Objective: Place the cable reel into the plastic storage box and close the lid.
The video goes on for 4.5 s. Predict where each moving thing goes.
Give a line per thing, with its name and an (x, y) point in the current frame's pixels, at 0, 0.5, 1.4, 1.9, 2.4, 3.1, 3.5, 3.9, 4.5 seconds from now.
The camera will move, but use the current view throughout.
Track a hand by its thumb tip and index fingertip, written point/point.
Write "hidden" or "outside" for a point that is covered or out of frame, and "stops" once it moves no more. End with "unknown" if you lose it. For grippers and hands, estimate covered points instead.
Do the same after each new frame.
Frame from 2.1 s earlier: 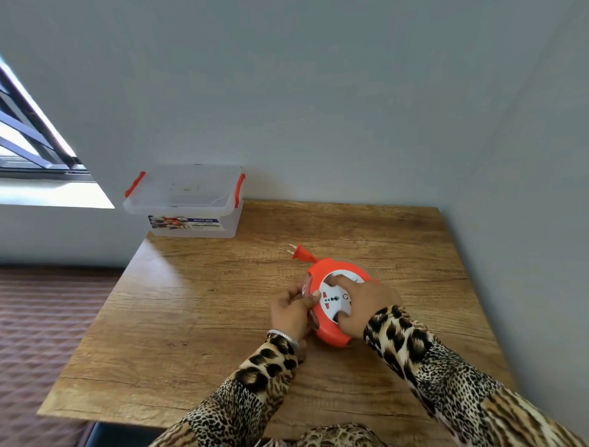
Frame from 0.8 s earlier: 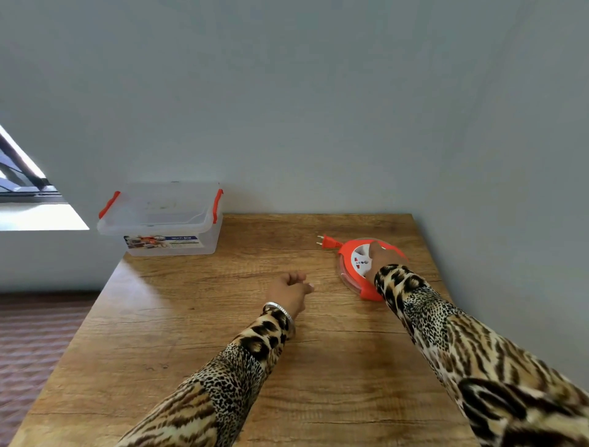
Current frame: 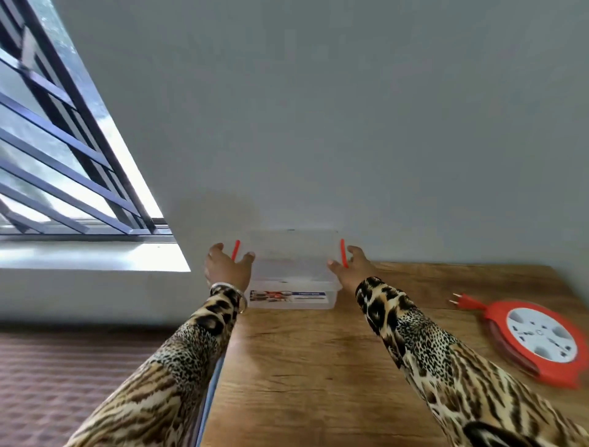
clear plastic box with red latches: (292, 284) (340, 334) (380, 385) (374, 385) (369, 385) (359, 362) stops
clear plastic lid: (291, 259) (340, 317) (384, 370) (378, 370) (385, 350) outside outside outside outside
left hand: (250, 254)/(220, 249) (298, 303)/(277, 299) (297, 352)/(300, 357) unknown
right hand: (328, 260)/(347, 248) (396, 313)/(417, 306) unknown

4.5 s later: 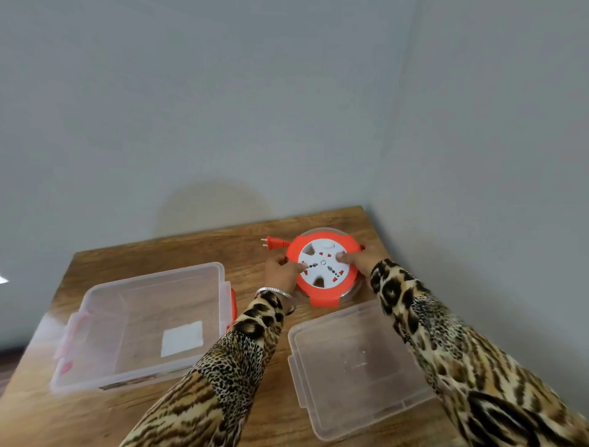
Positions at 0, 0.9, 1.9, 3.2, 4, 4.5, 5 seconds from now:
orange and white cable reel: (323, 265) (145, 313) (150, 332) stops
clear plastic lid: (364, 364) (364, 364) (364, 364) (321, 267) (101, 335) (112, 333) (120, 330)
left hand: (307, 265)/(297, 256) (77, 314)/(83, 296) (81, 329)/(91, 307) (224, 235)/(243, 239) (55, 323)/(55, 316) (71, 316)/(66, 315) (74, 325)/(89, 329)
right hand: (334, 254)/(346, 245) (144, 292)/(154, 259) (157, 305)/(171, 278) (427, 225)/(414, 232) (202, 305)/(211, 282) (212, 305)/(219, 293) (211, 312)/(227, 298)

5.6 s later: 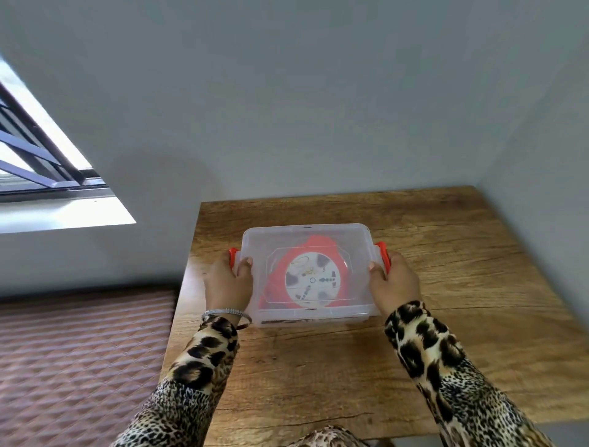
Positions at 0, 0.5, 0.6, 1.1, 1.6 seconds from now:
orange and white cable reel: (311, 278) (308, 269) (304, 259) (290, 198) (290, 198)
clear plastic box with red latches: (311, 281) (306, 273) (302, 262) (287, 205) (286, 206)
clear plastic lid: (311, 268) (305, 259) (302, 249) (285, 186) (284, 185)
left hand: (244, 255)/(231, 248) (240, 251)/(237, 243) (237, 240)/(241, 240) (236, 182)/(228, 180) (241, 171)/(226, 163)
right hand: (373, 260)/(382, 247) (368, 248)/(370, 231) (362, 236)/(363, 221) (335, 183)/(340, 172) (335, 182)/(343, 173)

